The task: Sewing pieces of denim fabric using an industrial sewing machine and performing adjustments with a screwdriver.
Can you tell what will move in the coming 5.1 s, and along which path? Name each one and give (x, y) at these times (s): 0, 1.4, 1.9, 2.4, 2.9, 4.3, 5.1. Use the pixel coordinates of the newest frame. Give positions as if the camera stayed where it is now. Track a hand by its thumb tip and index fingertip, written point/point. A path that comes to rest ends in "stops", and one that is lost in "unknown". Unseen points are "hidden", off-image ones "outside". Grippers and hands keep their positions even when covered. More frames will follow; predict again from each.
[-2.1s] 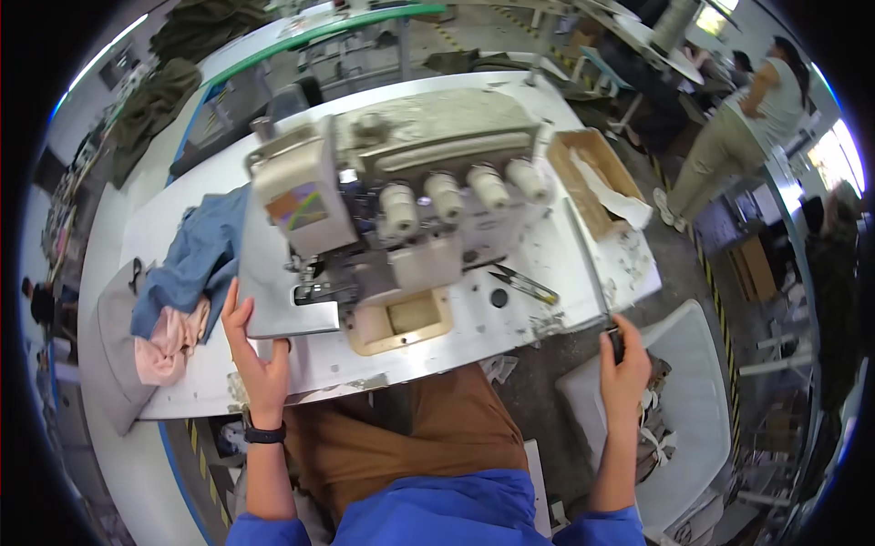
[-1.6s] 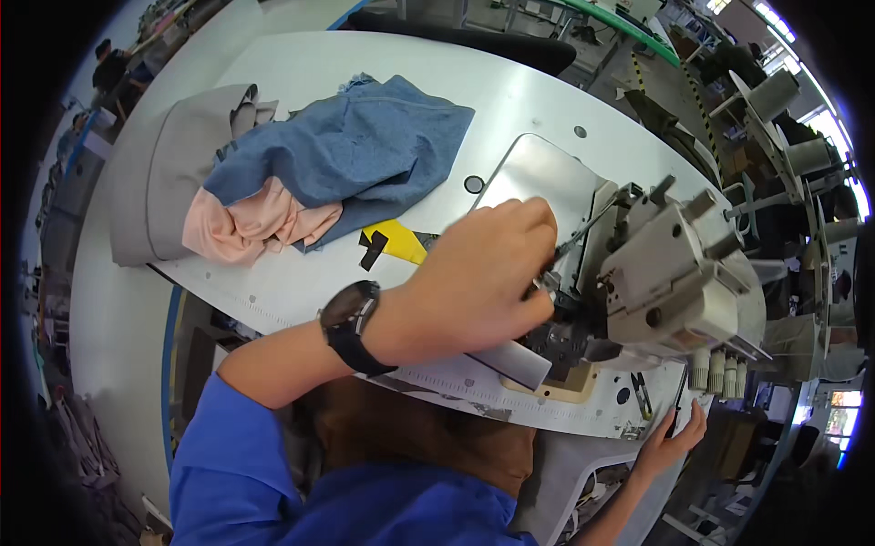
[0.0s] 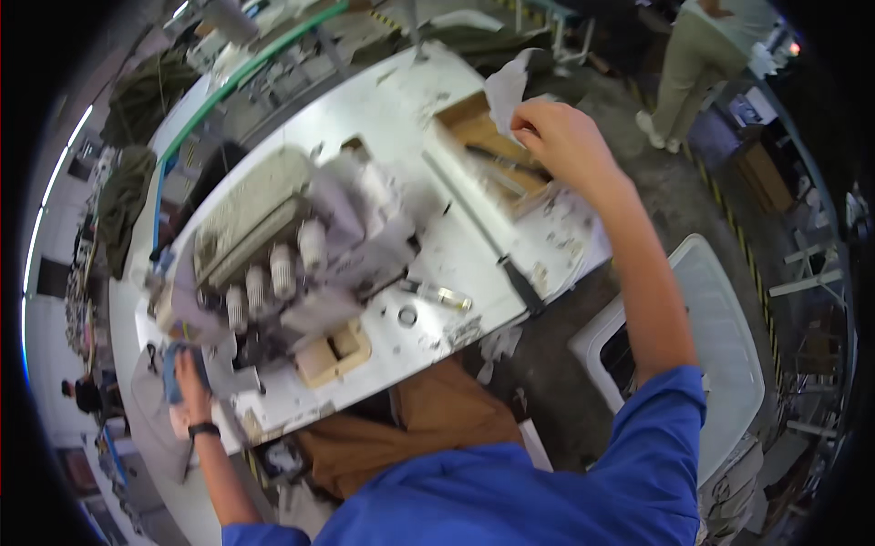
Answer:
long black-handled screwdriver: (489, 242) (489, 242) (489, 242) (489, 242) (489, 242) (352, 416) (345, 418)
red-handled screwdriver: hidden hidden hidden hidden hidden (223, 379) (309, 415)
white cloth scrap: (507, 93) hidden hidden hidden hidden (462, 206) (462, 206)
hinged metal cloth plate: (219, 375) (219, 375) (219, 375) (219, 375) (219, 375) (224, 327) (202, 352)
left hand: (178, 354)/(176, 349) (395, 484)/(395, 486) (357, 252)/(363, 259) (413, 249)/(417, 259) (353, 322)/(356, 332) (260, 369)/(199, 379) (335, 421)/(334, 401)
right hand: (532, 132)/(530, 121) (350, 468)/(344, 461) (275, 453)/(258, 445) (257, 443)/(252, 439) (265, 453)/(246, 441) (398, 451)/(396, 467) (393, 459)/(391, 477)

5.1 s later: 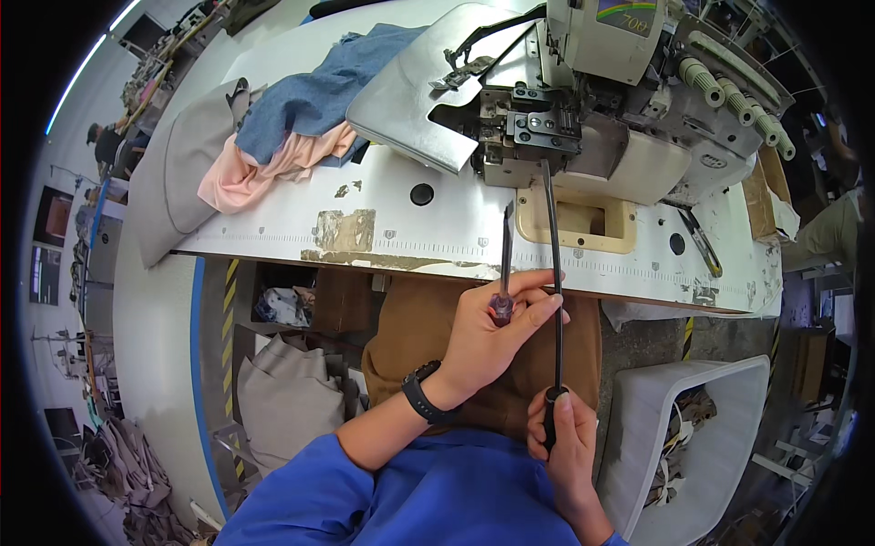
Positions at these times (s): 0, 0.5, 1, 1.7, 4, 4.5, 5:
red-handled screwdriver: (505, 273) (495, 260) (497, 258) (506, 293) (530, 255) (531, 257) (523, 257)
left hand: (554, 303)/(559, 278) (557, 303)/(564, 280) (553, 298)/(565, 284) (517, 307)/(537, 306) (507, 262)/(514, 308) (509, 259)/(526, 305) (501, 250)/(523, 297)
right hand: (562, 391)/(534, 411) (564, 401)/(529, 431) (551, 399)/(524, 428) (581, 397)/(549, 443) (580, 397)/(548, 447) unknown

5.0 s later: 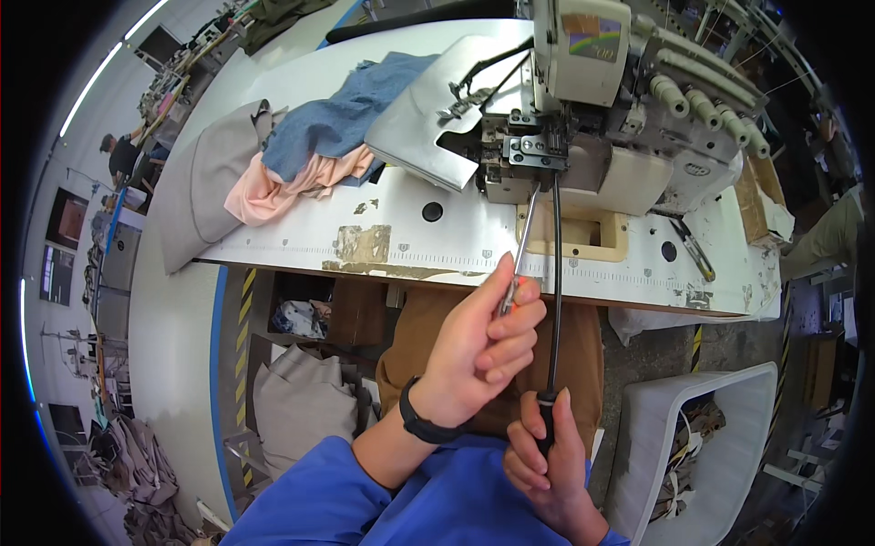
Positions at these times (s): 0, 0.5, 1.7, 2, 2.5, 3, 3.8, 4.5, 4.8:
long black-handled screwdriver: (558, 314) (560, 317) (762, 254) (757, 235) (734, 233) (715, 250) stops
red-handled screwdriver: (518, 266) (520, 260) (741, 274) (743, 251) (742, 238) stops
blue denim piece: (342, 113) (342, 113) (342, 113) (342, 113) (342, 113) (342, 113) (292, 82) (403, 285) (408, 275)
pink cloth: (287, 183) (287, 183) (287, 183) (287, 183) (287, 183) (287, 183) (287, 183) (276, 164) (306, 165)
hinged metal cloth plate: (428, 115) (428, 115) (483, 121) (489, 117) (482, 125) stops
presser foot arm: (472, 87) (472, 87) (472, 87) (472, 87) (536, 127) (540, 136) (542, 126) stops
left hand: (500, 261)/(518, 300) (507, 255)/(522, 298) (516, 210)/(423, 142) (537, 208)/(438, 152) (536, 143)/(522, 109) outside/(559, 14) (271, 30)/(266, 35) (325, 139)/(317, 124) (405, 166)/(398, 146)
right hand: (566, 387)/(537, 433) (569, 384)/(541, 429) (737, 296)/(743, 302) (741, 267)/(754, 262) (736, 252)/(754, 242) (558, 169)/(582, 186) (521, 297)/(529, 308) (505, 377)/(505, 370) (500, 385)/(502, 370)

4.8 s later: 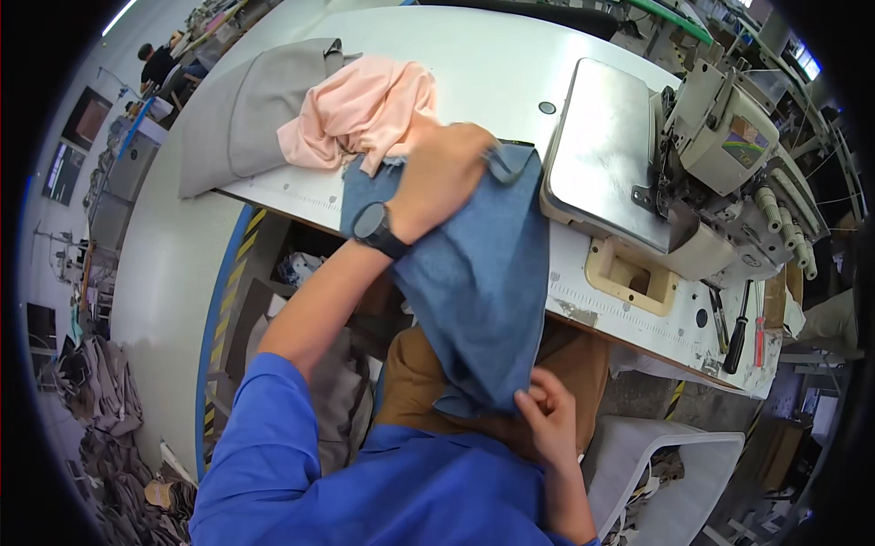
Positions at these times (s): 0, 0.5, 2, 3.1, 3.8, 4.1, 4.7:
blue denim piece: (472, 273) (542, 278) (576, 248) (580, 188) (586, 185) (582, 189) (592, 204)
left hand: (500, 158)/(495, 134) (603, 179)/(618, 160) (640, 156)/(639, 122) (584, 65)/(577, 66) (583, 60)/(580, 57) (580, 61)/(577, 58) (565, 65)/(563, 58)
right hand: (524, 400)/(527, 385) (592, 277)/(581, 251) (626, 278)/(608, 268) (650, 291)/(637, 287) (651, 289)/(635, 293) (650, 287)/(634, 298) (795, 277)/(808, 275)

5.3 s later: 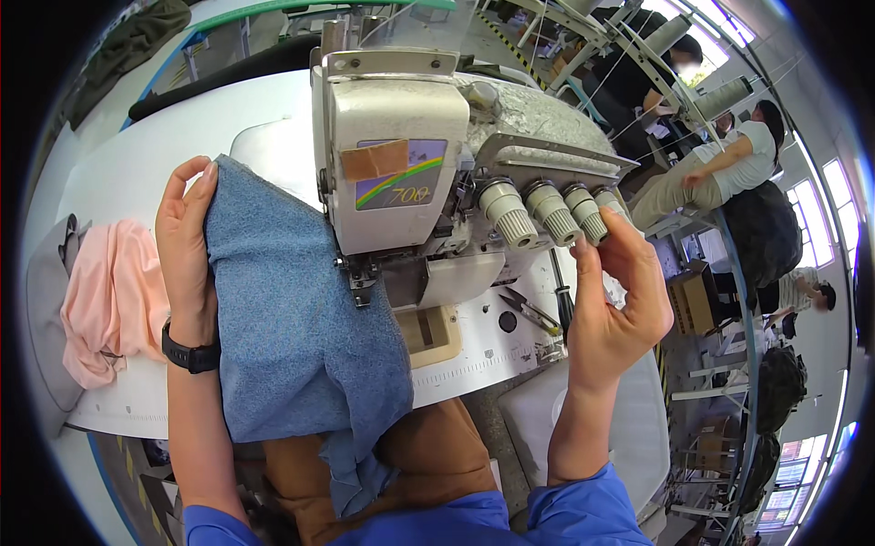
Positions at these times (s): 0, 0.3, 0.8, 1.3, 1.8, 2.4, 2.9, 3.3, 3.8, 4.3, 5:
blue denim piece: (300, 322) (300, 327) (292, 335) (294, 365) (283, 383) (279, 333) (264, 333) (268, 322) (284, 306) (284, 299) (306, 305)
ribbed thread tension knob: (588, 216) (583, 212) (586, 222) (588, 226) (584, 235) (590, 214) stops
right hand: (587, 240)/(609, 213) (579, 238)/(608, 206) (566, 230)/(597, 199) (562, 245)/(588, 215) (570, 280)/(606, 244) (368, 410)/(366, 421) (375, 392)/(363, 403) (378, 362)/(369, 381) (395, 367)/(398, 376) (410, 375)/(410, 371) (421, 370)/(413, 366)

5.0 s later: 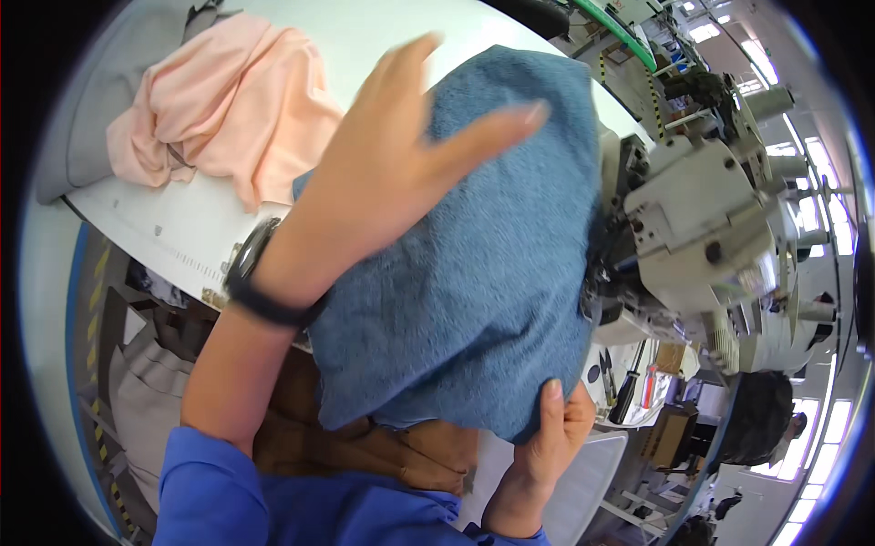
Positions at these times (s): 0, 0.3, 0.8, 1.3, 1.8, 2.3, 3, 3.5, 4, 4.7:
blue denim piece: (472, 259) (452, 256) (483, 238) (489, 247) (498, 208) (546, 185) (465, 177) (462, 189) (447, 249) (438, 307)
thread snips: (608, 378) (608, 378) (608, 378) (608, 378) (608, 378) (608, 378) (597, 375) (582, 370) (602, 383) (598, 408)
left hand: (493, 148)/(454, 72) (285, 172)/(289, 140) (494, 330)/(541, 303) (543, 263)/(574, 192) (516, 312)/(564, 277) (513, 319)/(562, 278) (500, 307)/(500, 210) (454, 334)/(489, 310) (415, 418)/(409, 425) (413, 463)/(409, 467)
right hand: (557, 385)/(541, 376) (514, 372)/(491, 363) (503, 366)/(481, 352) (512, 368)/(501, 353) (528, 355)/(513, 362) (622, 390)/(624, 387) (634, 408)/(655, 391) (569, 369)/(597, 342) (600, 384)/(620, 372) (491, 416)/(483, 408)

